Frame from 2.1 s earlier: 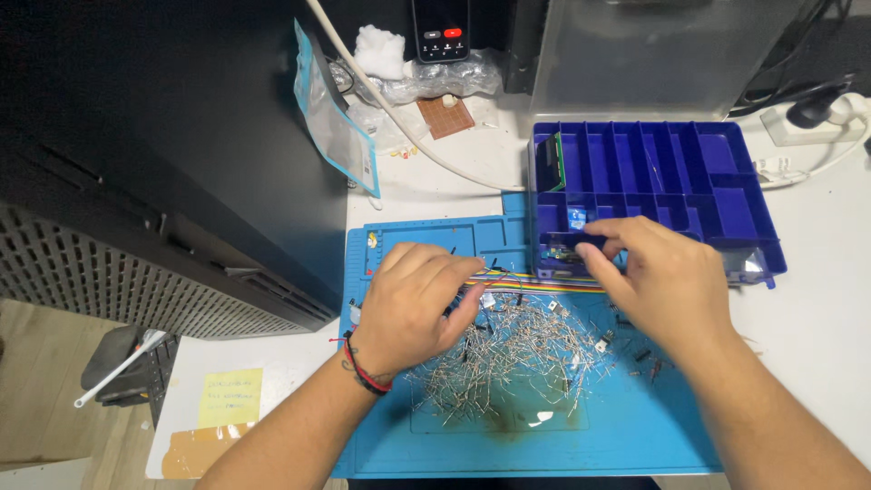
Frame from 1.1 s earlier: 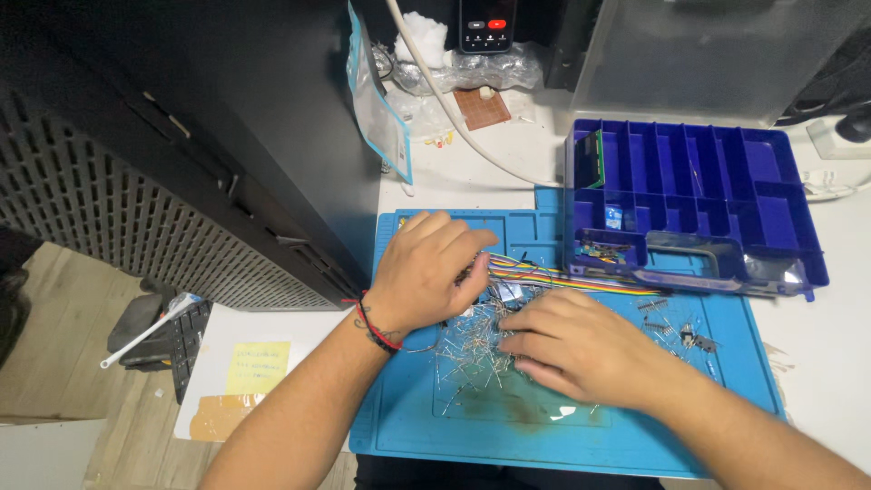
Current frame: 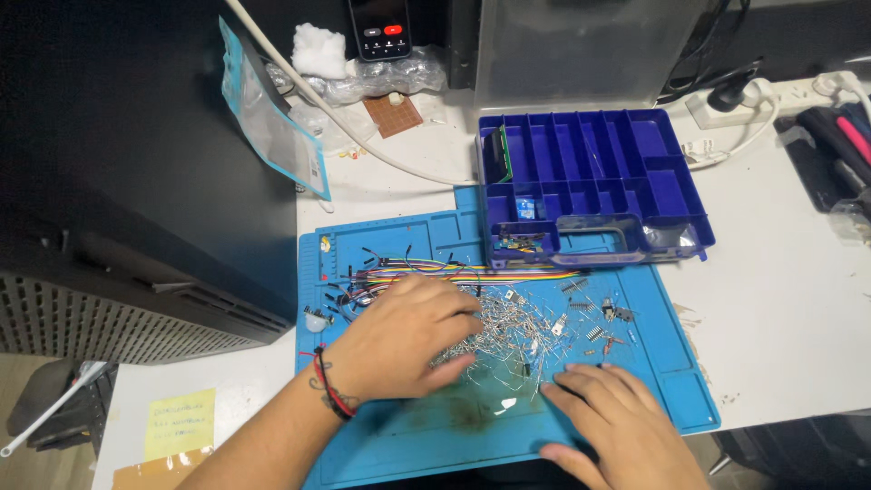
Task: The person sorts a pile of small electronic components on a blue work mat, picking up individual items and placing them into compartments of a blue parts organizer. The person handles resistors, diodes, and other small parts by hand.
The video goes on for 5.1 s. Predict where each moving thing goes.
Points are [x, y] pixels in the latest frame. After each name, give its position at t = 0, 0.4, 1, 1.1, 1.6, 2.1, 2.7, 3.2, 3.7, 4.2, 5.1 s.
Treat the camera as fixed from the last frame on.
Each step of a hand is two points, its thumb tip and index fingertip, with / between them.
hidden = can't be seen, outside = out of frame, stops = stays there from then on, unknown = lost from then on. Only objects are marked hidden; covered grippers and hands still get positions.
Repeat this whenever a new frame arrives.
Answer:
pile of resistors and small components: [497, 333] [501, 332] [511, 339] [504, 339] [515, 337] [510, 338] [506, 339] [502, 334] [501, 339] [500, 337] [467, 338]
black IC chip: [623, 314] [623, 314] [623, 314] [623, 314] [623, 314] [554, 333] hidden hidden [518, 323] stops
left hand: [476, 362]/[478, 330] [490, 381]/[489, 348] [498, 400]/[508, 346] [495, 397]/[501, 344] [495, 402]/[506, 342] [495, 392]/[501, 343] [506, 421]/[520, 347] [505, 407]/[513, 337] [501, 397]/[498, 332] [498, 394]/[503, 330] [492, 362]/[488, 319]
right hand: [542, 452]/[545, 388] [547, 435]/[540, 381] [516, 394]/[553, 314] [496, 401]/[533, 315] [560, 385]/[610, 325] [517, 395]/[549, 305] [535, 359]/[527, 317] [525, 361]/[528, 312] [600, 366]/[598, 338] [598, 366]/[599, 357] [585, 315]/[585, 308]

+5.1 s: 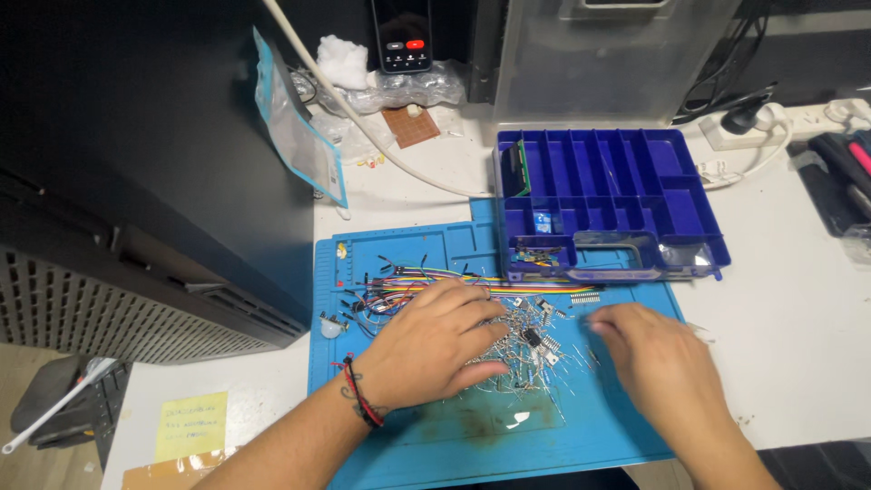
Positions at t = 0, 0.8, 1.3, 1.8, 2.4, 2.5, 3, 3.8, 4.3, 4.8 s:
left hand: [508, 374]/[505, 331] [472, 306]/[476, 291] [473, 306]/[477, 295] [471, 309]/[475, 297] [473, 311]/[475, 297] [474, 311]/[476, 295] [476, 309]/[477, 296] [483, 325]/[482, 313] stops
right hand: [598, 330]/[598, 323] [594, 375]/[607, 372] [596, 362]/[602, 363] [603, 360]/[614, 359] [602, 368]/[615, 366] [592, 360]/[603, 359] [538, 347]/[533, 318] [639, 322]/[634, 299] [612, 326]/[615, 317] [580, 330]/[589, 288]

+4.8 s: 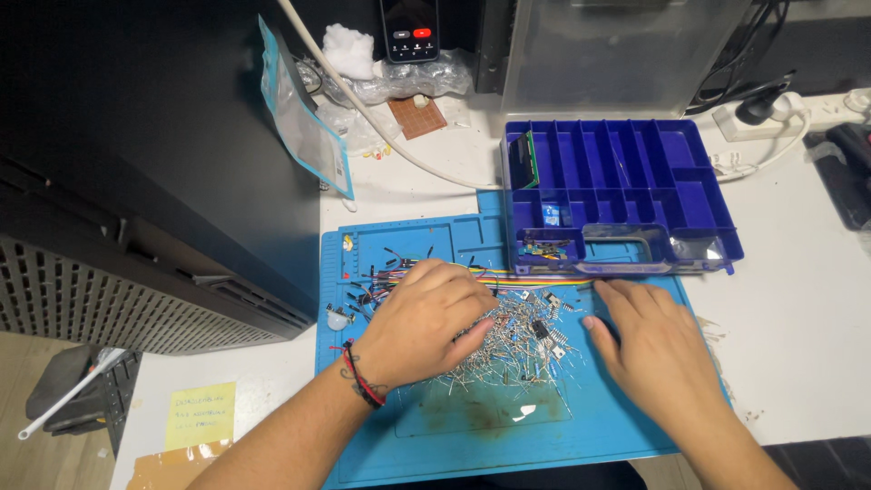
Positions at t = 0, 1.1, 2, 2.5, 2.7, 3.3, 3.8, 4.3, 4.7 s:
pile of resistors and small components: [499, 343] [499, 343] [519, 345] stops
black IC chip: [540, 328] [540, 328] [540, 328] [538, 336] [554, 333] [623, 203] [609, 206] [602, 214] [602, 214]
left hand: [493, 323]/[494, 309] [498, 331]/[496, 308] [518, 401]/[522, 359] [511, 366]/[508, 336] [512, 360]/[508, 335] [505, 341]/[499, 322] [508, 344]/[503, 324] [496, 314]/[497, 287] [463, 317]/[456, 277]
right hand: [588, 324]/[598, 282] [595, 321]/[589, 284] [570, 335]/[558, 305] [545, 347]/[550, 340] [562, 346]/[565, 335] [627, 212]/[623, 192] [618, 211]/[609, 191] [592, 277]/[584, 272] [547, 333]/[533, 300]

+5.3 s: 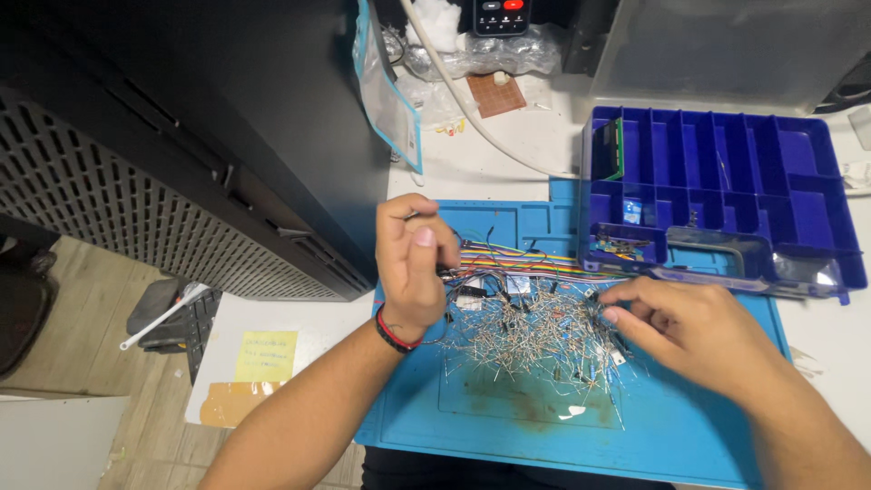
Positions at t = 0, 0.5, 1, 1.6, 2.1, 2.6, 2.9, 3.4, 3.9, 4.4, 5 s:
pile of resistors and small components: [533, 336] [533, 336] [533, 336] [558, 345] [570, 345] [568, 348] [550, 341] stops
diode with long silver leads: hidden hidden hidden hidden hidden hidden [578, 332] [581, 322] [798, 207] [812, 208] [813, 217]
left hand: [425, 230]/[432, 213] [402, 215]/[420, 215] [535, 311]/[541, 286] [549, 337]/[546, 315] [567, 333]/[568, 316] [578, 333]/[562, 323] [573, 327]/[559, 319] [575, 317]/[561, 317] [561, 292]/[550, 293] [537, 269]/[546, 258] [426, 208]/[431, 209]
right hand: [612, 320]/[605, 309] [603, 328]/[592, 315] [572, 355]/[568, 330] [594, 324]/[585, 309] [605, 321]/[607, 319] [606, 348]/[608, 332] [597, 345]/[595, 331] [593, 327]/[597, 325] [811, 230]/[813, 236] [840, 213]/[851, 211] [665, 278]/[671, 287]

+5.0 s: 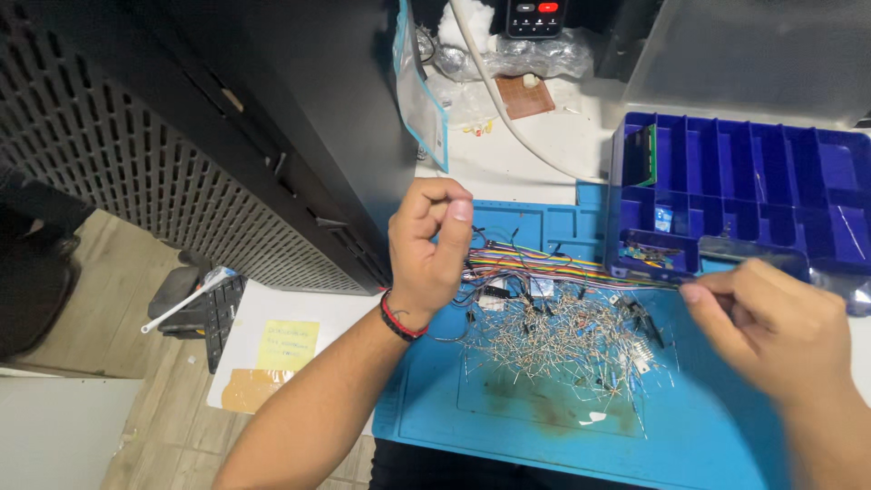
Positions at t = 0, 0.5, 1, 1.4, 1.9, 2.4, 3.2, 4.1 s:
small resistor with thin leads: hidden hidden hidden hidden [544, 301] [590, 299] [603, 310] [600, 319]
left hand: [461, 203]/[465, 205] [525, 309]/[515, 302] [524, 343]/[543, 324] [513, 318]/[542, 312] [539, 306]/[536, 307] [585, 302]/[582, 300] [599, 318]/[611, 295] [594, 317]/[595, 312]
right hand: [695, 285]/[701, 295] [654, 310]/[667, 317] [643, 319]/[664, 328] [643, 318]/[661, 328] [643, 319]/[662, 330] [587, 353]/[613, 314] [610, 315]/[605, 313] [608, 319]/[603, 317]

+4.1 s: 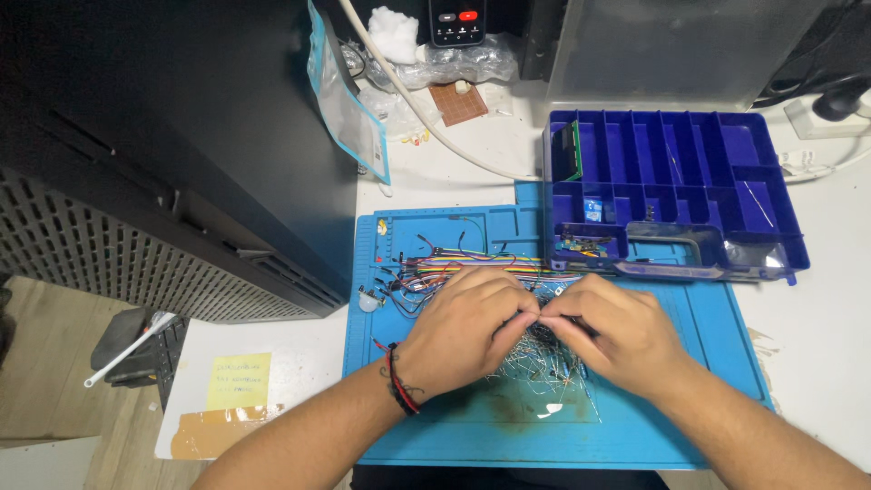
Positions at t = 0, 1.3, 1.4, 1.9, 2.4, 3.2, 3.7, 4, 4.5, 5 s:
left hand: [532, 315]/[533, 310] [532, 315]/[540, 313] [536, 318]/[544, 316] [539, 323]/[549, 322] [536, 322]/[547, 317] [536, 324]/[541, 316] [532, 318]/[535, 310] [538, 324]/[545, 318] [534, 319]/[539, 315] [531, 315]/[536, 312]
right hand: [547, 315]/[542, 313] [553, 324]/[561, 323] [550, 325]/[554, 326] [552, 330]/[553, 331] [550, 327]/[554, 331] [556, 318]/[556, 320] stops

